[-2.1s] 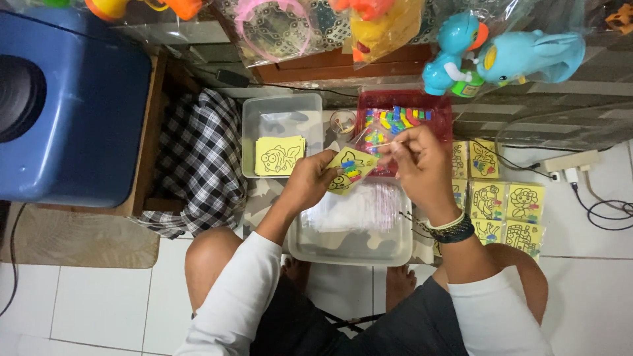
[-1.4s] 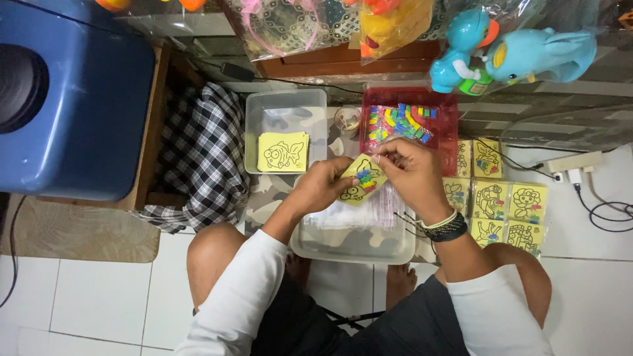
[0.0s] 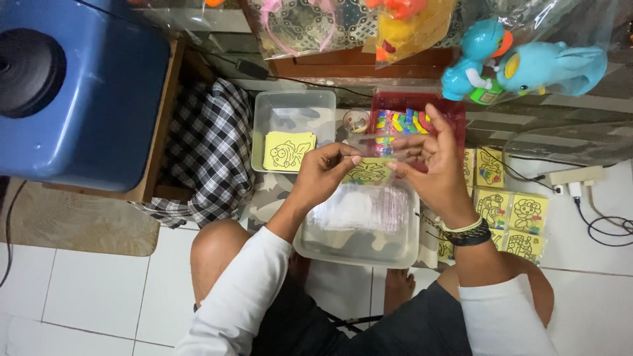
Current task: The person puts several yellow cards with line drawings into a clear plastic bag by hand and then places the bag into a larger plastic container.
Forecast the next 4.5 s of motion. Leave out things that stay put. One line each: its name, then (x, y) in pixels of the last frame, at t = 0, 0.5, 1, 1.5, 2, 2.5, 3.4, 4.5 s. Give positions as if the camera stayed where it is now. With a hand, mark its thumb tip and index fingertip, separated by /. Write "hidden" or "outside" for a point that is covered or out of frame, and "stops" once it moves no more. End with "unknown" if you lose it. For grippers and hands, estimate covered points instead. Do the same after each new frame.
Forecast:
yellow fish card with colored packets in clear bag: (368, 171) (370, 173) (374, 175) (361, 165) (362, 168) (362, 169) (365, 171) (468, 161)
left hand: (360, 161)/(363, 156) (357, 157)/(358, 141) (367, 172)/(375, 150) (355, 158)/(363, 144) (356, 162)/(363, 147) (354, 163)/(359, 152) (351, 160)/(349, 156) (341, 212)/(355, 187)
right hand: (389, 164)/(427, 110) (394, 154)/(392, 167) (402, 145)/(393, 155) (393, 158)/(403, 122) (380, 166)/(381, 151) (384, 166)/(386, 162) (386, 167)/(391, 152) (503, 163)/(508, 157)

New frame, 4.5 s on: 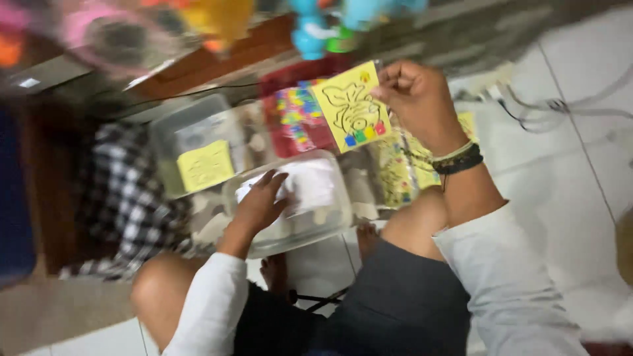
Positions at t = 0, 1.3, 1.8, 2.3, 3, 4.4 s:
yellow fish card with colored packets in clear bag: (352, 107) (465, 135) (464, 123) stops
empty clear plastic bag: hidden hidden hidden (290, 182) (293, 186) (133, 179)
left hand: (283, 204)/(285, 175) (289, 218)/(294, 185) (290, 207)/(291, 185) (282, 203)/(278, 180) (279, 189)/(285, 185) (134, 184)/(130, 177)
right hand: (377, 95)/(377, 88) (485, 130)/(492, 121) (474, 77)/(475, 72) (293, 169)/(289, 157) (285, 159)/(282, 139) (238, 168)/(232, 162)

